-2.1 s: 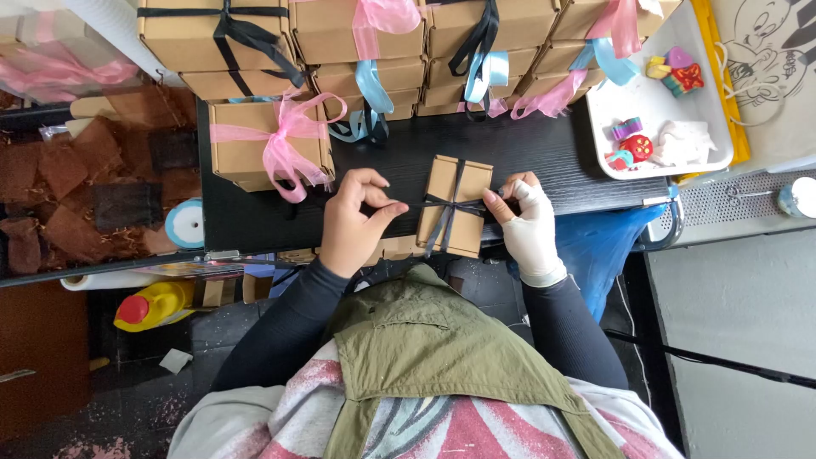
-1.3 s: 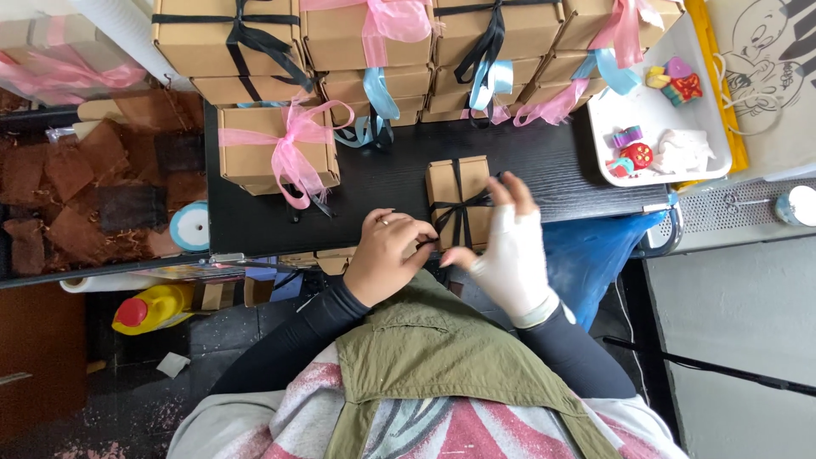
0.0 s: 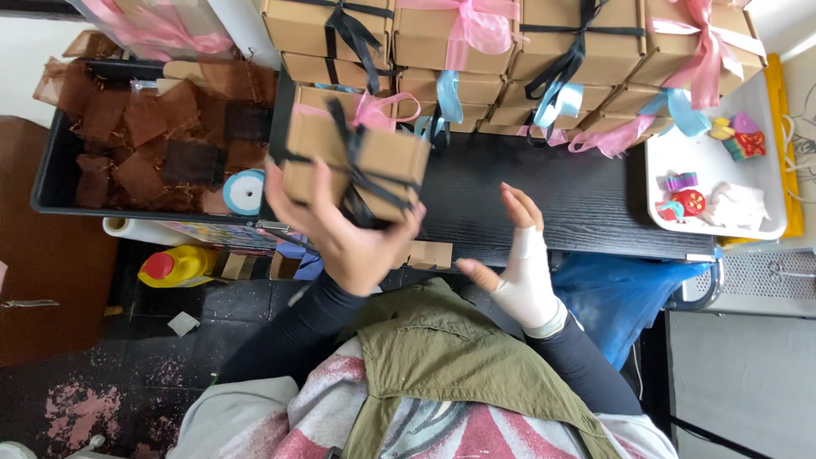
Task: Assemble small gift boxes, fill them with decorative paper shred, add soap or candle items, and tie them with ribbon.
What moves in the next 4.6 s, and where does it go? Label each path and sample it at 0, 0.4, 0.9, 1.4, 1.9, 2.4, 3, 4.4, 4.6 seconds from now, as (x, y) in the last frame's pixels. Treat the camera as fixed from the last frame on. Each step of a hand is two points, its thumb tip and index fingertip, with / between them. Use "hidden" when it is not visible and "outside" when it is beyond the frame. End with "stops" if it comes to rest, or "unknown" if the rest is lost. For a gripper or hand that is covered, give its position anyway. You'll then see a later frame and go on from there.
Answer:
small cardboard box tied with black ribbon: (354, 168) (325, 99) stops
small cardboard box with hinged lid: hidden hidden hidden hidden (362, 242) (449, 287) (501, 271) (485, 167) (485, 167)
blue plastic bag: (609, 296) (609, 296) (609, 296) (609, 296) (609, 296) (609, 296) (609, 296) (617, 278) (612, 278)
left hand: (424, 206)/(329, 167) (391, 132)/(296, 89) (359, 266)/(329, 269) (384, 236)/(348, 237) (369, 234)/(342, 228) (401, 253)/(407, 264) (473, 307)/(501, 252) (525, 293)/(520, 276) (509, 284)/(513, 270)
right hand: (457, 266)/(506, 192) (485, 245)/(514, 200) (518, 236)/(545, 202) (515, 251)/(539, 213) (508, 288)/(512, 273) (500, 283)/(490, 266) (584, 267)/(584, 233) (571, 248)/(550, 245) (523, 277)/(524, 270)

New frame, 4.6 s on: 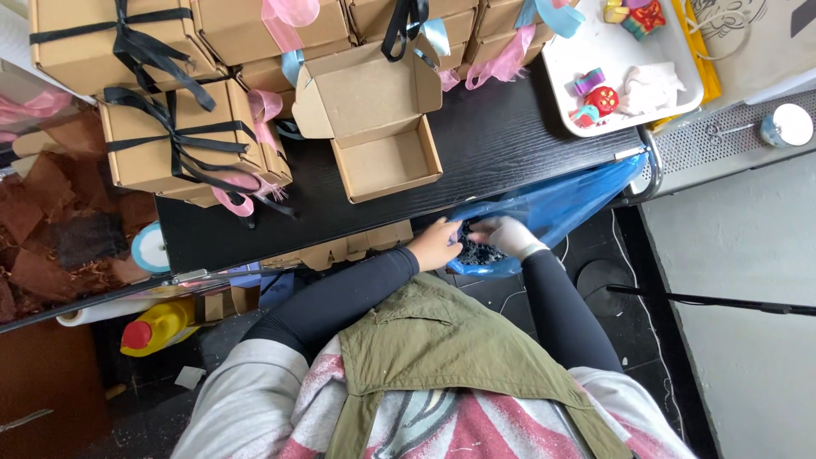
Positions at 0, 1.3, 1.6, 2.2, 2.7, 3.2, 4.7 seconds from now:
bunch of blue and white paper shred: hidden (500, 213) (540, 200) (517, 219) (520, 208) (511, 218) hidden
blue plastic bag: (555, 208) (550, 207) (511, 221) (501, 217) (494, 216) (487, 219) (517, 224)
left hand: (461, 245)/(462, 230) (455, 239)/(454, 230) (451, 242)/(454, 233) (450, 243)/(451, 235) (450, 246)/(446, 245) (452, 239)/(446, 220) (436, 265)/(438, 238)
right hand: (473, 234)/(474, 226) (490, 219)/(482, 212) (537, 205)/(536, 198) (516, 227)/(510, 214) (520, 202)/(513, 213) (517, 230)/(510, 214) (393, 234)/(369, 210)

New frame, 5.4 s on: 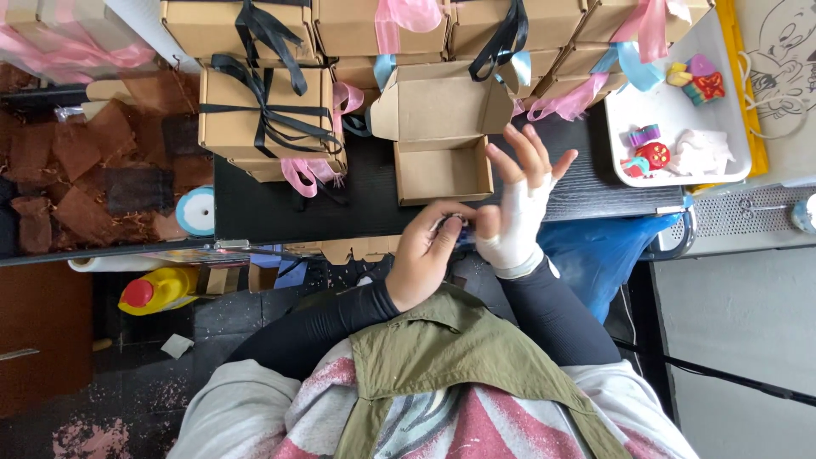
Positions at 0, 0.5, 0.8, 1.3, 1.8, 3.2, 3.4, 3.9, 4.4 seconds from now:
small cardboard box with hinged lid: (442, 156) (439, 166) (444, 173) stops
bunch of blue and white paper shred: (456, 227) (457, 201) (449, 195) (444, 196) (445, 200) (451, 196) (443, 188) stops
left hand: (459, 220)/(472, 216) (469, 223)/(475, 162) (443, 241)/(422, 208) (439, 254)/(428, 206) (432, 259)/(404, 224) (440, 251)/(425, 205) (434, 244)/(420, 209) (420, 228)/(412, 217) (428, 241)/(420, 197)
right hand: (474, 199)/(490, 144) (464, 230)/(467, 217) (456, 232)/(462, 211) (458, 238)/(464, 212) (461, 261)/(480, 220) (459, 246)/(474, 214) (479, 223)/(490, 208) (538, 187)/(545, 190) (695, 163)/(699, 145)

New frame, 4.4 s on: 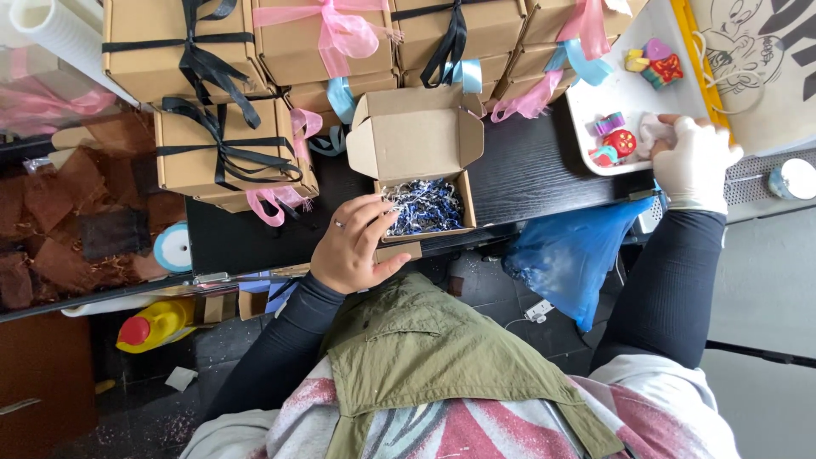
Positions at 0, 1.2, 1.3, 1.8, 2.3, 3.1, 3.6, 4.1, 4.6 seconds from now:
white wiping cloth: (654, 134) hidden hidden hidden (455, 247) (401, 272) (445, 257) (441, 241) (435, 306)
red and teal layered butterfly soap: (663, 71) (658, 68) (659, 69) (613, 116) (423, 233) (389, 236) (380, 231) (401, 245) (391, 264)
left hand: (410, 255)/(396, 213) (403, 248)/(394, 215) (401, 247)/(393, 215) (408, 248)/(398, 219) (446, 253)/(428, 215) (406, 259)/(408, 214) (364, 233)/(412, 219) (420, 263)/(407, 224) (406, 277)/(395, 238)
right hand: (664, 146)/(665, 128) (637, 77)/(682, 55) (638, 79)/(671, 64) (598, 135)/(617, 114) (422, 264)/(450, 200) (419, 260)/(414, 239) (461, 273)/(465, 270) (464, 249)/(467, 239) (463, 309)/(458, 297)

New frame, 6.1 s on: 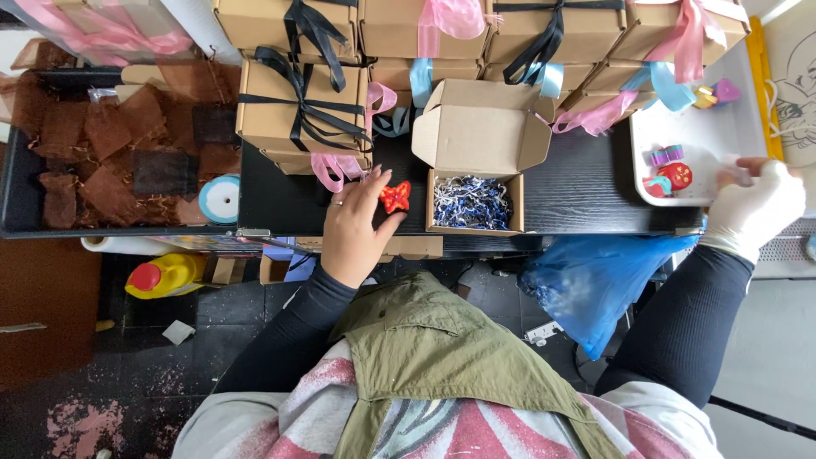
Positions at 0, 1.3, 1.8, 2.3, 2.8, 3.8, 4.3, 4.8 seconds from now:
red and teal layered butterfly soap: (395, 198) (395, 198) (395, 198) (395, 198) (395, 198) (419, 229) (440, 256) (446, 252)
black organza pouch: (214, 124) (180, 149) (399, 260) (414, 257) (415, 281) (369, 238) (405, 246) (419, 253)
left hand: (399, 214)/(385, 172) (189, 145)/(177, 148) (385, 253)/(373, 250) (424, 261)/(401, 252) (425, 326)/(462, 270) (377, 254)/(373, 221) (407, 265)/(414, 228) (426, 278)/(434, 234)
right hand: (738, 183)/(746, 173) (537, 187)/(541, 182) (428, 272)/(429, 243) (425, 271)/(430, 255) (426, 304)/(441, 291) (424, 257)/(410, 197) (438, 293)/(442, 233) (449, 289)/(433, 221)

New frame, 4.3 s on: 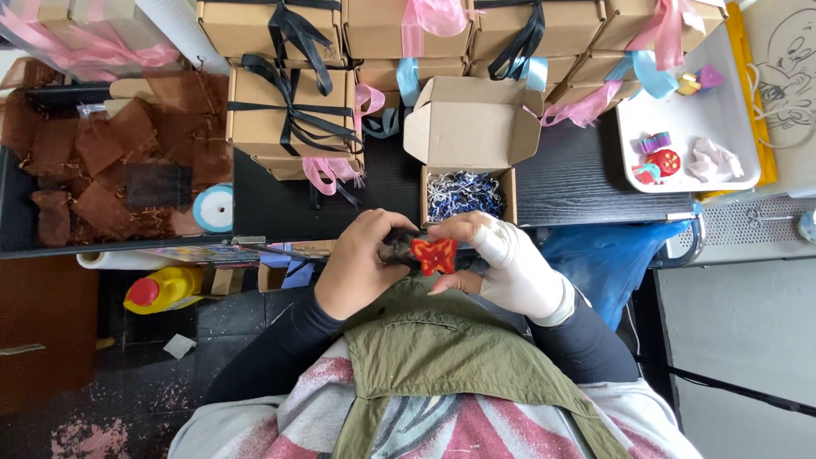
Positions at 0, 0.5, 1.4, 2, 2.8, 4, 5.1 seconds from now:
red and teal layered butterfly soap: (435, 256) (440, 252) (430, 228) (446, 227) (452, 281) (447, 260) (406, 236)
black organza pouch: (398, 249) (411, 254) (418, 243) (439, 252) (453, 284) (450, 250) (410, 234)
left hand: (403, 266)/(408, 229) (423, 279)/(429, 234) (446, 265)/(442, 211) (455, 283)/(461, 196) (423, 243)/(461, 260) (444, 234)/(465, 225) (384, 184)/(400, 196)
right hand: (435, 293)/(436, 234) (445, 289)/(426, 221) (442, 279)/(456, 235) (457, 266)/(472, 253) (467, 273)/(483, 254) (466, 254)/(480, 245) (477, 324)/(508, 319)

